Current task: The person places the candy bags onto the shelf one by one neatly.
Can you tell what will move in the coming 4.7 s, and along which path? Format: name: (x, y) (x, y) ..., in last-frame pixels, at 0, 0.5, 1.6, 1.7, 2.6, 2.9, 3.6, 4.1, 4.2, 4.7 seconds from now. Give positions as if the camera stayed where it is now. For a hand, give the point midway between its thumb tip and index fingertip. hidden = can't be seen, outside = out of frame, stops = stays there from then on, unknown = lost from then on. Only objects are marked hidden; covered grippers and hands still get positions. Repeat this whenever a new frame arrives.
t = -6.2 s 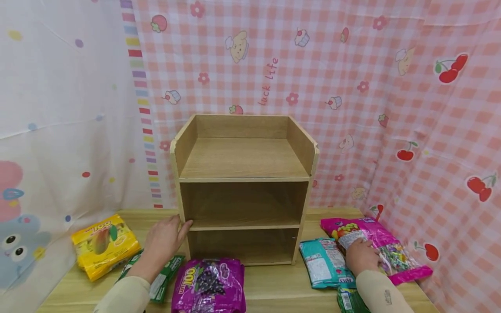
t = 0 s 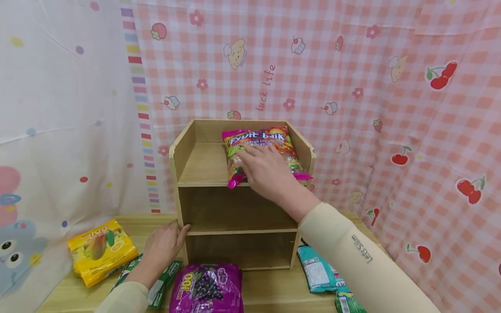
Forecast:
right hand: (237, 161) (239, 159) (249, 155) (247, 156) (244, 161) (245, 163) (246, 146) (248, 144) (249, 140) (267, 133)

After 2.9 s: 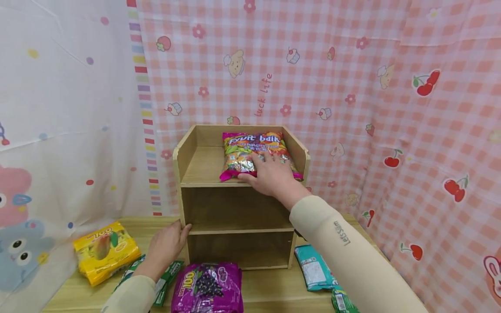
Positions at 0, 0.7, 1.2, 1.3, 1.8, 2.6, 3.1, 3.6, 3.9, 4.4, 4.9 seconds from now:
right hand: (244, 164) (245, 149) (247, 147) (247, 143) (264, 136) (269, 141) (287, 142) (294, 162) (294, 185) (286, 210) (292, 211)

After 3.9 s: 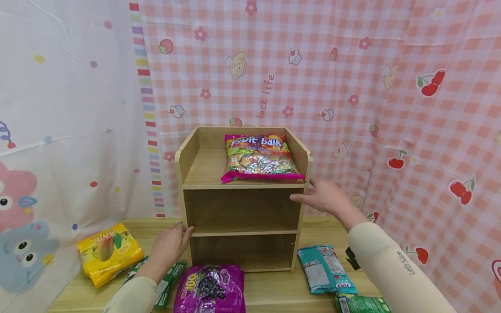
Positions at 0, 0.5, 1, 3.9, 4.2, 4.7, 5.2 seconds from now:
green and yellow Fox's candy bag: (157, 283) (157, 283) (157, 283) (148, 284) (144, 275) (154, 292) hidden
left hand: (191, 230) (190, 230) (190, 231) (141, 274) (143, 261) (153, 256) unknown
right hand: (296, 187) (289, 211) (295, 212) stops

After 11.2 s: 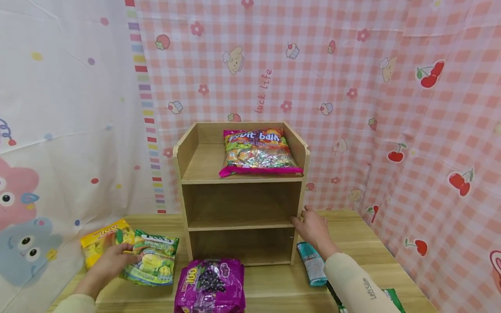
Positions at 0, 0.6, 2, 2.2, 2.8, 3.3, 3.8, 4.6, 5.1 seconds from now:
green and yellow Fox's candy bag: (151, 258) hidden (143, 167) (142, 155) (143, 119) (190, 120) (210, 157) stops

